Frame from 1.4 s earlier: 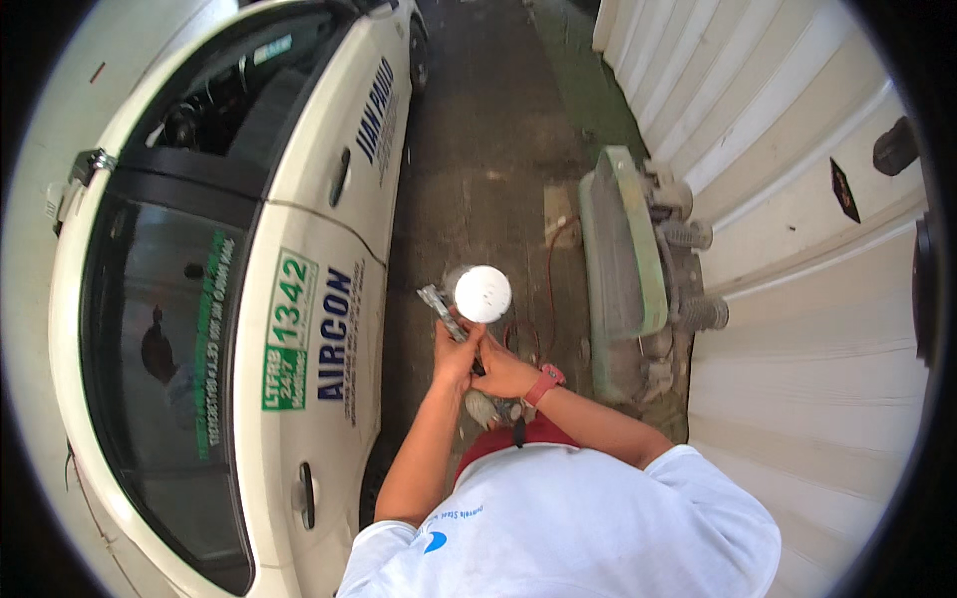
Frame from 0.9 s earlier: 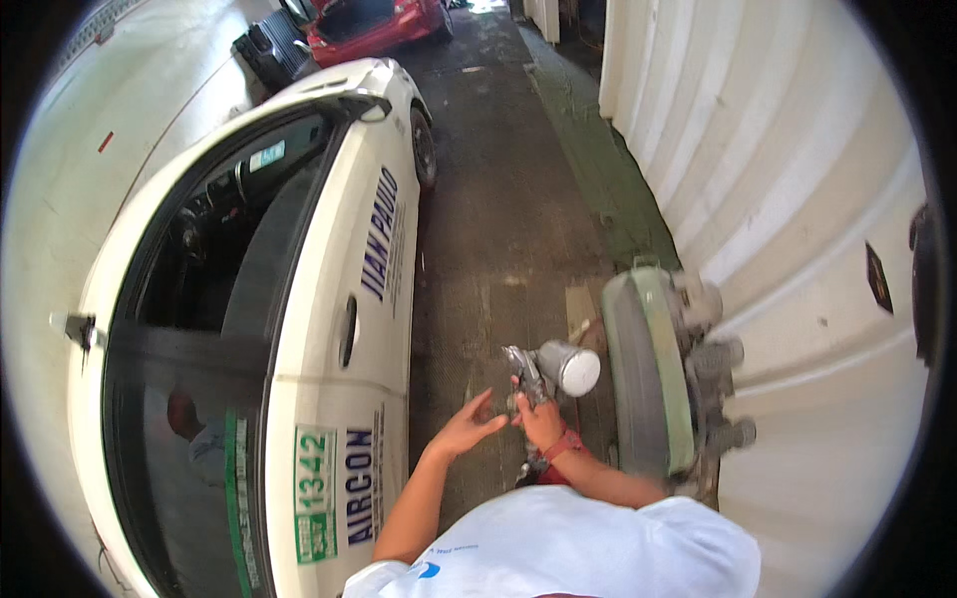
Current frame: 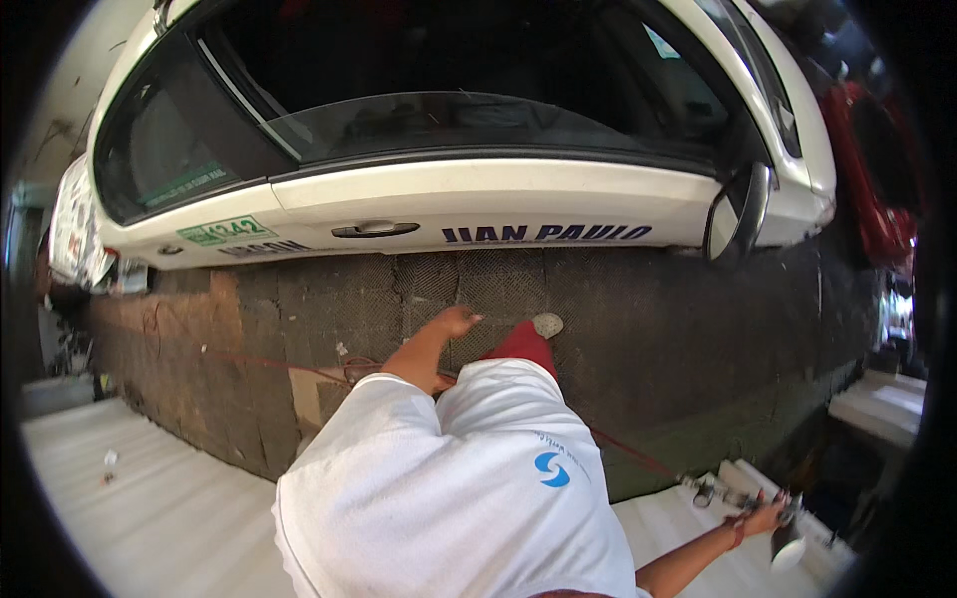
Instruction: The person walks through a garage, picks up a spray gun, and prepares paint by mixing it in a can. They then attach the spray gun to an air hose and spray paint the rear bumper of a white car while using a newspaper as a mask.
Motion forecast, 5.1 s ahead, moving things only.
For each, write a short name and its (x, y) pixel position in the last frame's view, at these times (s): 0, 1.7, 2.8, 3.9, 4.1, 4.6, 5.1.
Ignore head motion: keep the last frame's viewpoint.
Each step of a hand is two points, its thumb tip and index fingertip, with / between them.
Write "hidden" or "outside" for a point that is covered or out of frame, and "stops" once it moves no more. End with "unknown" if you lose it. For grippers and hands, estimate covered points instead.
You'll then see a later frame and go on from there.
silver spray gun with paint cup: (787, 531) (822, 411) (878, 365) (900, 352) (898, 351) (904, 353) (911, 344)
left hand: (478, 313)/(465, 311) (851, 271)/(846, 264) (889, 288)/(886, 283) (902, 294)/(900, 291) (906, 297)/(904, 294) (902, 296)/(900, 294) (911, 297)/(910, 295)
right hand: (785, 498)/(791, 497) (822, 401)/(822, 407) (880, 356)/(876, 361) (901, 346)/(899, 349) (899, 345)/(897, 348) (904, 348)/(902, 350) (911, 340)/(910, 341)

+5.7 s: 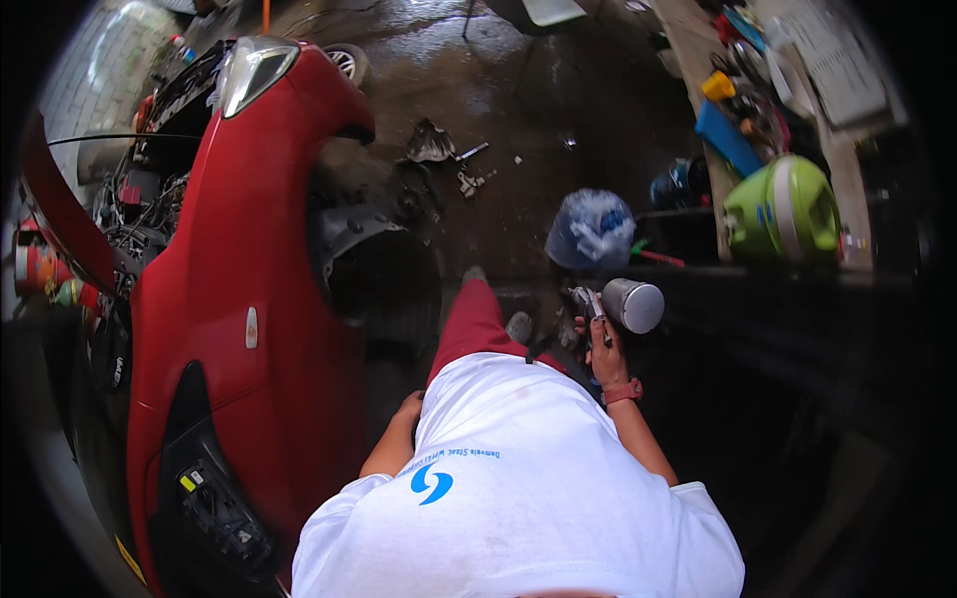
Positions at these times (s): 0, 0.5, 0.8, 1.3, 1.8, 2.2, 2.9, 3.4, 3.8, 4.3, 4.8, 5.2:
silver spray gun with paint cup: (618, 306) (593, 42) outside outside outside outside outside outside outside outside outside outside
left hand: (436, 394)/(428, 392) (439, 175)/(433, 180) (462, 198)/(466, 211) (489, 134)/(490, 147) (394, 72)/(398, 85) (326, 2)/(328, 10) outside outside outside outside unknown
right hand: (593, 320)/(592, 299) (558, 63)/(557, 75) (501, 5)/(503, 17) outside outside outside outside outside outside outside outside outside

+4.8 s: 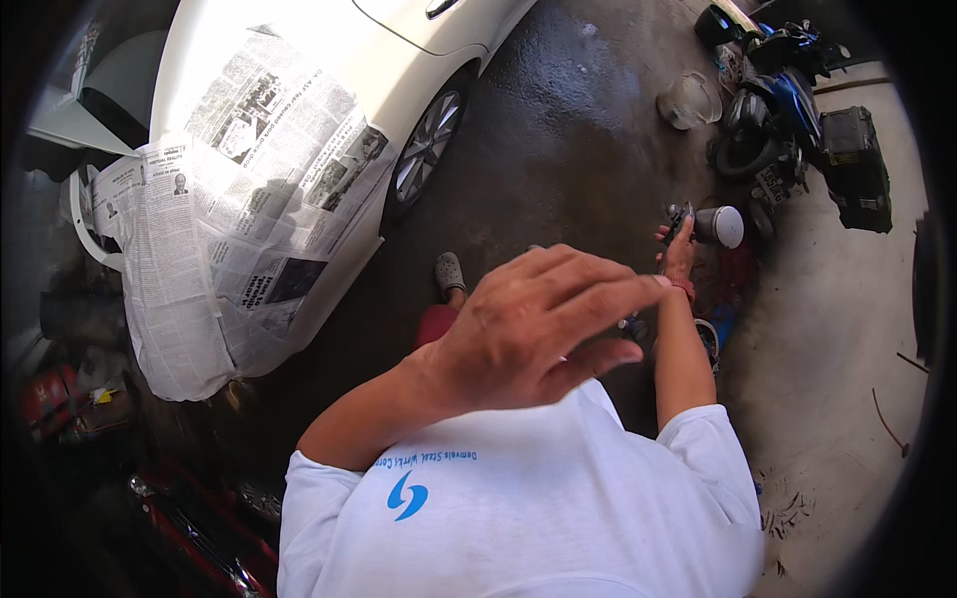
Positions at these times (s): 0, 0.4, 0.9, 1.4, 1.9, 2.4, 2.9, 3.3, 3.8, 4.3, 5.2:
silver spray gun with paint cup: (706, 224) (711, 171) (706, 153) (691, 161) (653, 175) (500, 231) (312, 394) (240, 398) (206, 374) (174, 354) (134, 324)
red air hose: hidden (642, 312) (654, 289) (656, 278) hidden hidden hidden hidden hidden hidden hidden
left hand: (632, 342)/(655, 280) (844, 346)/(879, 337) (850, 325)/(889, 321) (658, 263)/(641, 224) (506, 426)/(510, 431) (444, 468)/(443, 465) (393, 483)/(395, 480) (359, 549)/(365, 549) (259, 479)/(262, 476) (171, 424)/(174, 420) (121, 354)/(124, 354)
right hand: (691, 214)/(673, 216) (696, 163)/(684, 170) (695, 146)/(679, 154) (677, 157)/(666, 162) (634, 177)/(627, 194) (485, 262)/(496, 246) (321, 416)/(326, 401) (246, 419)/(255, 406) (205, 392)/(217, 381) (169, 369)/(181, 359) (131, 333)/(137, 324)

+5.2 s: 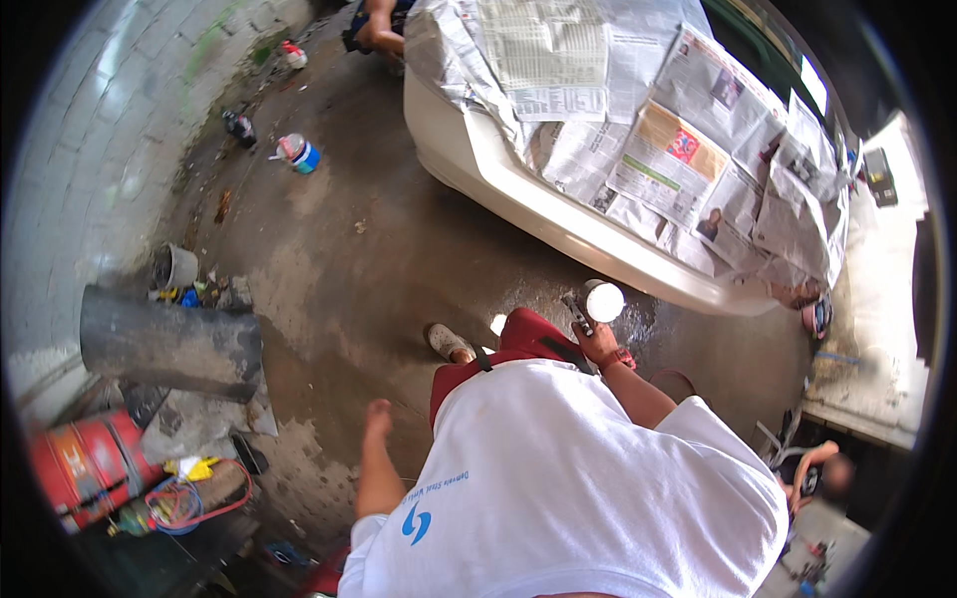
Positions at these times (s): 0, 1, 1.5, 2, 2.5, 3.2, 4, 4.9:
silver spray gun with paint cup: (592, 305) (589, 351) (568, 376) (599, 387) (583, 424) (695, 319) (795, 459) (811, 478)
"Lifestyle" newspaper sheet: hidden outside outside outside outside outside (856, 456) (816, 394)
red air hose: hidden (616, 399) hidden hidden hidden hidden (667, 469) (731, 475)
left hand: (389, 399)/(385, 399) outside outside outside outside outside unknown
right hand: (574, 325)/(579, 308) (568, 349)/(575, 347) (547, 358)/(558, 364) (578, 367)/(595, 373) (566, 400)/(578, 411) (669, 296)/(690, 299) (777, 421)/(802, 436) (799, 449)/(796, 456)

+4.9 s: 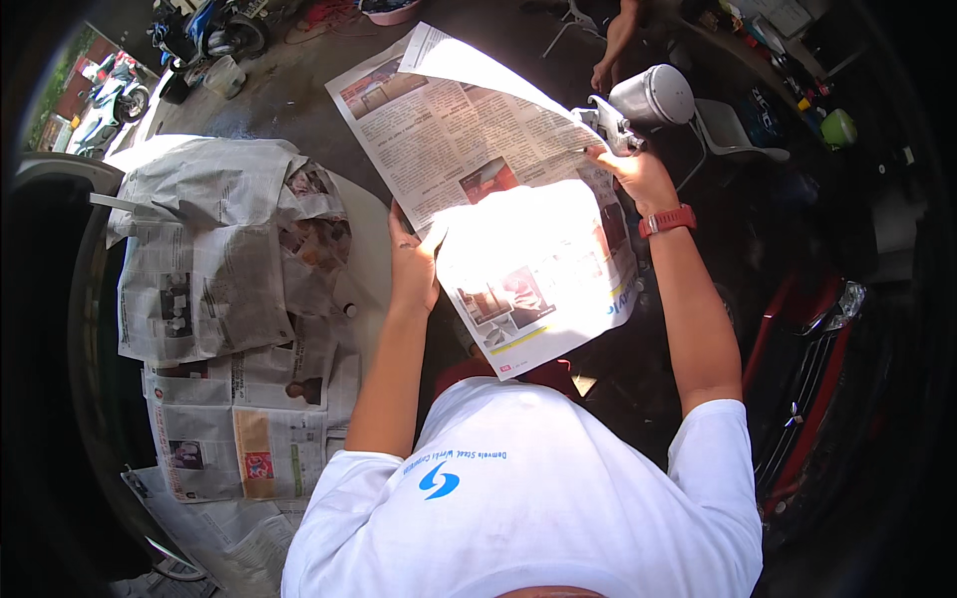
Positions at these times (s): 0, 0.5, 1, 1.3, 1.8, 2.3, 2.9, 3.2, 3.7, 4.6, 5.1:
silver spray gun with paint cup: (636, 109) (579, 55) outside outside outside outside outside outside outside outside outside
"Lifestyle" newspaper sheet: (493, 202) (489, 108) (455, 27) outside (338, 5) outside (287, 9) (255, 13) (239, 101) (276, 59) (279, 87)
red air hose: (613, 315) (619, 227) hidden hidden hidden hidden hidden outside hidden hidden hidden
left hand: (439, 218)/(408, 195) (424, 119)/(408, 103) (410, 22)/(408, 15) (309, 34)/(266, 40) (318, 38)/(292, 53) (309, 21)/(302, 22) (248, 42)/(255, 54) (251, 40)/(262, 36) (250, 109)/(251, 112) (281, 72)/(284, 71) (285, 95)/(288, 96)
right hand: (586, 158)/(596, 146) (549, 87)/(553, 91) (455, 29)/(445, 24) (396, 3)/(391, 5) outside outside (305, 1)/(294, 6) (278, 5)/(272, 8) (270, 3)/(268, 10) outside/(287, 4) outside/(282, 14)

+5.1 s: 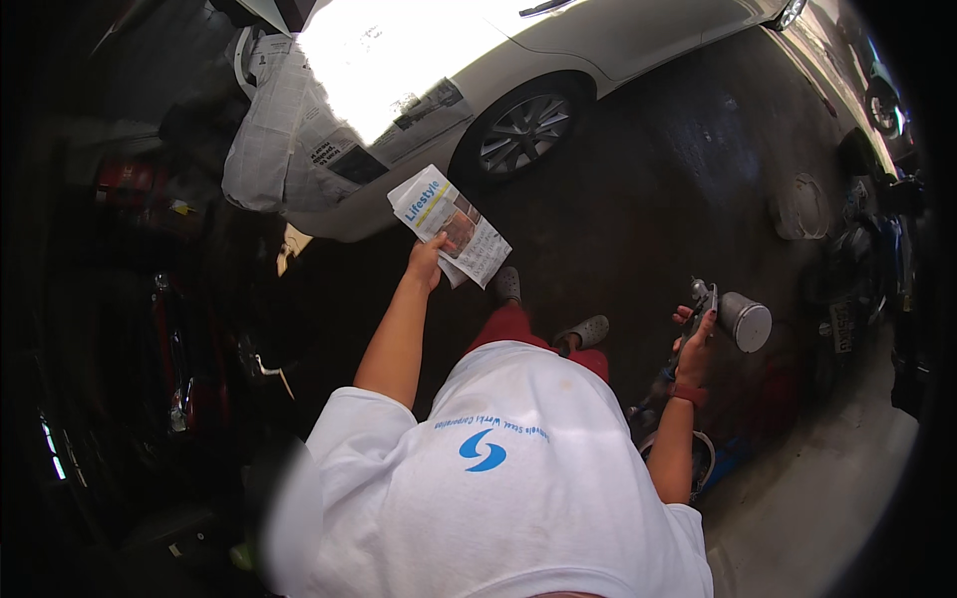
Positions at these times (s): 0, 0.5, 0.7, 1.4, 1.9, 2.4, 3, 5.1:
silver spray gun with paint cup: (728, 314) (416, 167) (325, 163) (285, 158) (269, 162) (267, 155) (257, 147) (313, 312)
"Lifestyle" newspaper sheet: (450, 226) (333, 236) (313, 231) (308, 219) (312, 219) (310, 216) (309, 217) (292, 373)
left hand: (446, 229)/(449, 232) (328, 243)/(331, 238) (311, 240)/(315, 236) (312, 225)/(314, 221) (316, 225)/(319, 222) (314, 223)/(319, 221) (313, 223)/(318, 222) (292, 381)/(295, 384)
right hand: (715, 310)/(696, 299) (394, 196)/(405, 194) (313, 194)/(334, 191) (275, 186)/(301, 183) (260, 189)/(288, 189) (257, 181)/(285, 180) (247, 171)/(276, 171) (304, 327)/(316, 322)

